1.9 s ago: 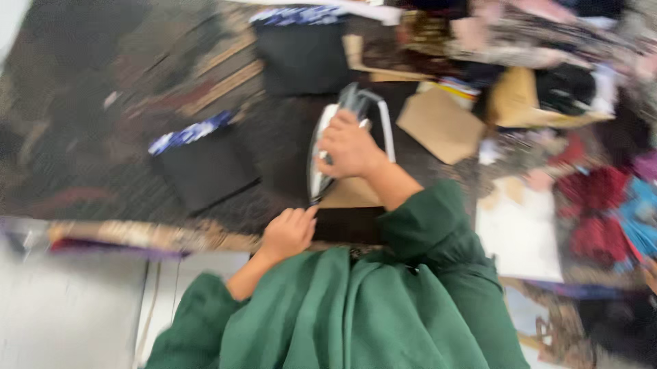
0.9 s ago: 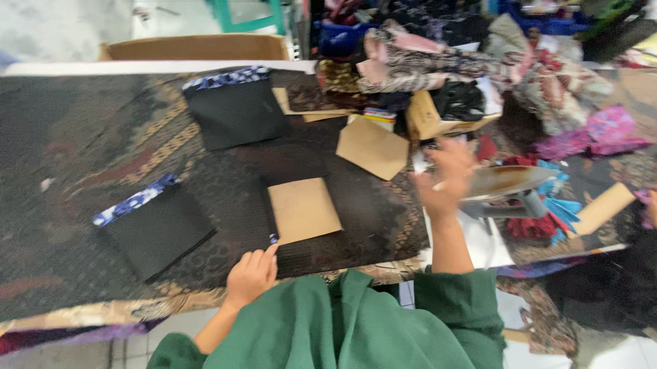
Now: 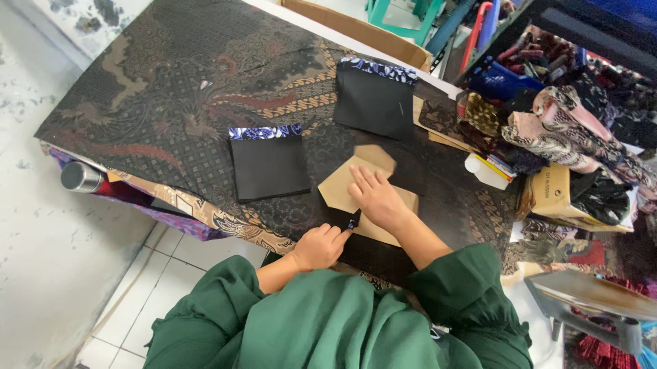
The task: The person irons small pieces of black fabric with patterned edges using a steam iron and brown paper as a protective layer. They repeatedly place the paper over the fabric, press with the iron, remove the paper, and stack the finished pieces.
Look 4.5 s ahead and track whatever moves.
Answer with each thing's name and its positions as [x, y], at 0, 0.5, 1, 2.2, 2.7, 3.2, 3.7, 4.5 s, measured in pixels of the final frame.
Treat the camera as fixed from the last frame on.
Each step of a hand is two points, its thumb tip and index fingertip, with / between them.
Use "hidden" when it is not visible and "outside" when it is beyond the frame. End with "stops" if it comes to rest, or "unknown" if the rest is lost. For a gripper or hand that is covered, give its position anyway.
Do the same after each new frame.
square brown paper: [395, 210] [395, 210] [395, 210] [395, 210] [395, 210] [388, 224] [491, 206] [477, 207]
pointed brown paper template: [355, 178] [373, 178] [368, 192] [398, 241] [458, 175] stops
black fabric piece with patterned edge: [347, 219] [344, 209] [352, 218] [448, 189] [448, 189] [410, 182] [394, 208] [394, 205]
left hand: [342, 245]/[350, 231] [341, 242]/[349, 229] [341, 244]/[350, 231] [348, 242]/[355, 231] [363, 196]/[371, 176] [368, 196]/[373, 174] [351, 205]/[351, 200] [350, 227]/[358, 219]
right hand: [359, 196]/[354, 186] [381, 195]/[364, 179] [376, 210]/[357, 196] [408, 269]/[398, 240] [424, 233]/[434, 208] [382, 265]/[379, 244] [496, 246]/[493, 227] [417, 255]/[415, 241]

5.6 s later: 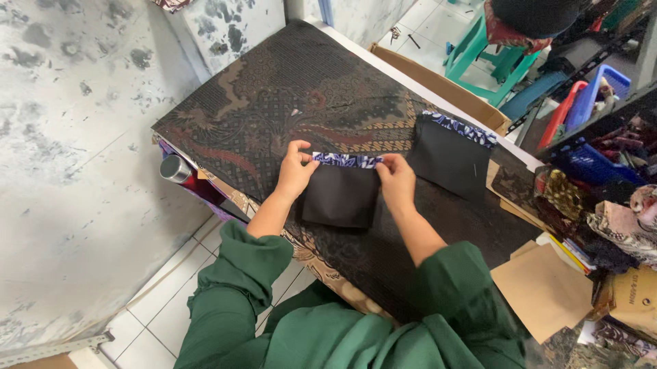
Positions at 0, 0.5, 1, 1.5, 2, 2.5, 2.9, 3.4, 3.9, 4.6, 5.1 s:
steam iron: outside outside outside outside outside outside outside outside outside [506, 329] [509, 367]
black fabric piece with patterned edge: [453, 155] [453, 155] [453, 155] [453, 155] [453, 155] [453, 155] [453, 155] [453, 153] [451, 229] [438, 263] [438, 264]
left hand: [318, 161]/[307, 143] [314, 168]/[301, 153] [306, 194]/[304, 183] [348, 224]/[347, 194] [314, 199]/[309, 181] [336, 207]/[324, 176] [453, 216]/[464, 211] [468, 179]/[463, 175] [458, 263]/[476, 251] [438, 290]/[450, 261] [442, 278]/[447, 256]
right hand: [378, 163]/[379, 160] [378, 165]/[381, 163] outside/[493, 363] outside [476, 313]/[460, 298] [481, 331]/[507, 314] [505, 347]/[533, 339] [511, 354]/[539, 347] outside [493, 301]/[518, 304] [505, 348]/[531, 351]

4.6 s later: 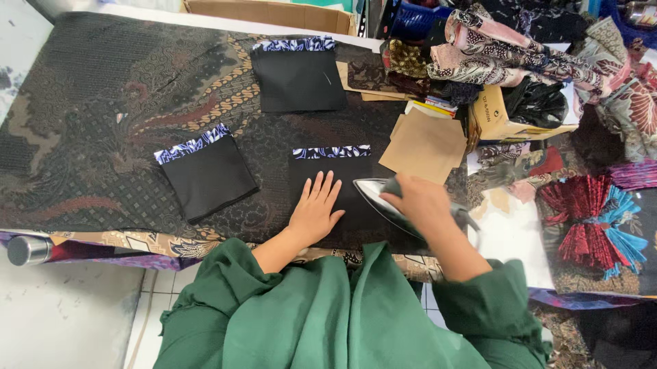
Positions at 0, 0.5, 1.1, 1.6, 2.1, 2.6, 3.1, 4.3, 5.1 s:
steam iron: [409, 208] [425, 236] [549, 224] stops
square brown paper: [423, 148] [423, 148] [423, 148] [425, 145] [350, 178] stops
black fabric piece with patterned edge: [331, 190] [332, 190] [353, 154] [344, 164] [333, 214] [306, 189] [308, 182] stops
left hand: [343, 213]/[338, 182] [340, 201]/[335, 179] [344, 126]/[338, 117] [346, 203]/[349, 184] [308, 200]/[308, 184] [317, 221]/[320, 194] [316, 220]/[317, 184] [337, 207]/[341, 185] [357, 203]/[366, 178]
right hand: [382, 195]/[403, 184] [408, 226]/[430, 215] [593, 262]/[619, 252] [419, 178]/[418, 157] [364, 212]/[349, 194] [352, 219]/[349, 202] [354, 220]/[351, 203] [360, 218]/[356, 204] [476, 148]/[479, 139]

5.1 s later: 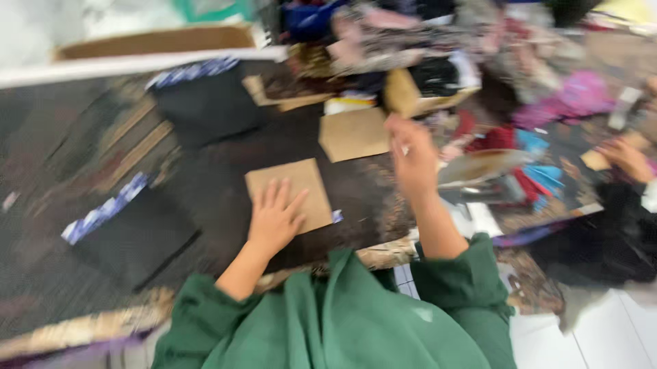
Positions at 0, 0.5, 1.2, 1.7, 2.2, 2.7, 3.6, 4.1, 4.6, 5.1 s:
square brown paper: [289, 197] [282, 207] [280, 208] [282, 209] [282, 204] [286, 205] [284, 207] [287, 205] [284, 211] [358, 156]
black fabric piece with patterned edge: [331, 195] [319, 192] [243, 221] [243, 221] [321, 198] [322, 201] [247, 219] [321, 198] [320, 201] [276, 199]
left hand: [302, 218]/[304, 191] [299, 217]/[295, 192] [298, 219]/[296, 193] [301, 220]/[300, 193] [303, 214]/[295, 188] [312, 219]/[312, 191] [305, 223]/[313, 197] [305, 220]/[304, 198] [284, 220]/[281, 207] [249, 254]/[246, 244]
right hand: [395, 141]/[394, 133] [318, 222]/[314, 210] [319, 224]/[315, 189] [318, 168]/[315, 156] [316, 184]/[322, 186] [329, 226]/[330, 216] [332, 249]/[337, 218] [325, 236]/[324, 217] [315, 238]/[311, 231] [392, 190]/[387, 188]

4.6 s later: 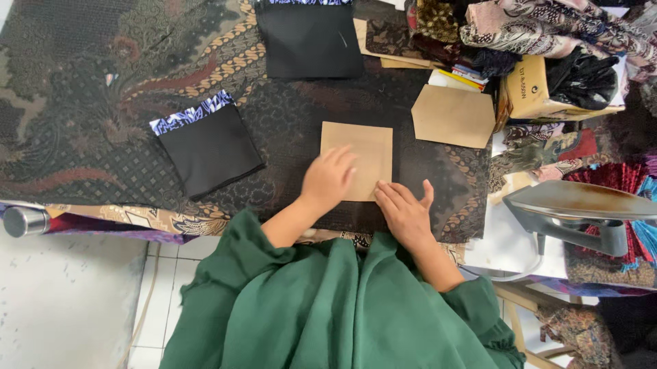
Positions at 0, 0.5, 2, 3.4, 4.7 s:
square brown paper: [356, 161] [456, 122] [458, 139] stops
black fabric piece with patterned edge: [397, 162] [354, 146] [364, 180] [364, 171] [380, 130]
left hand: [353, 170]/[354, 156] [311, 192]/[311, 182] [318, 170]/[300, 131] [313, 160]/[301, 120] [313, 129]/[325, 121]
right hand: [379, 198]/[378, 189] [483, 174]/[479, 170] [418, 179]/[436, 150] [422, 162]/[427, 140] [438, 126]/[433, 118]

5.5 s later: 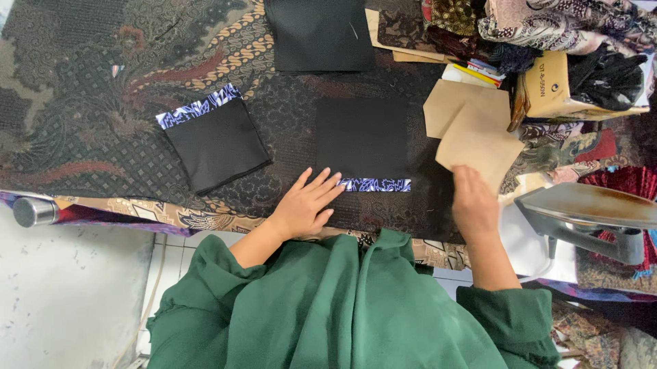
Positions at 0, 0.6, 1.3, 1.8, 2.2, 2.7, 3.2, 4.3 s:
square brown paper: [478, 146] [365, 151] [363, 149] [364, 150] [363, 150] [364, 150] [364, 150] [362, 142]
black fabric piece with patterned edge: [361, 146] [405, 150] [321, 147] [322, 148] [322, 148] [322, 148] [322, 148] [406, 148]
left hand: [329, 209]/[341, 183] [335, 194]/[340, 168] [335, 191]/[338, 170] [371, 172]/[380, 144] [374, 174]/[384, 144] [351, 164]/[369, 141] [370, 181]/[379, 145] [377, 179]/[406, 151]
right hand: [461, 181]/[456, 167] [360, 193]/[353, 177] [383, 190]/[383, 172] [386, 189]/[383, 172] [386, 189]/[383, 172] [388, 188]/[384, 172] [388, 188]/[385, 171] [393, 186]/[399, 173]

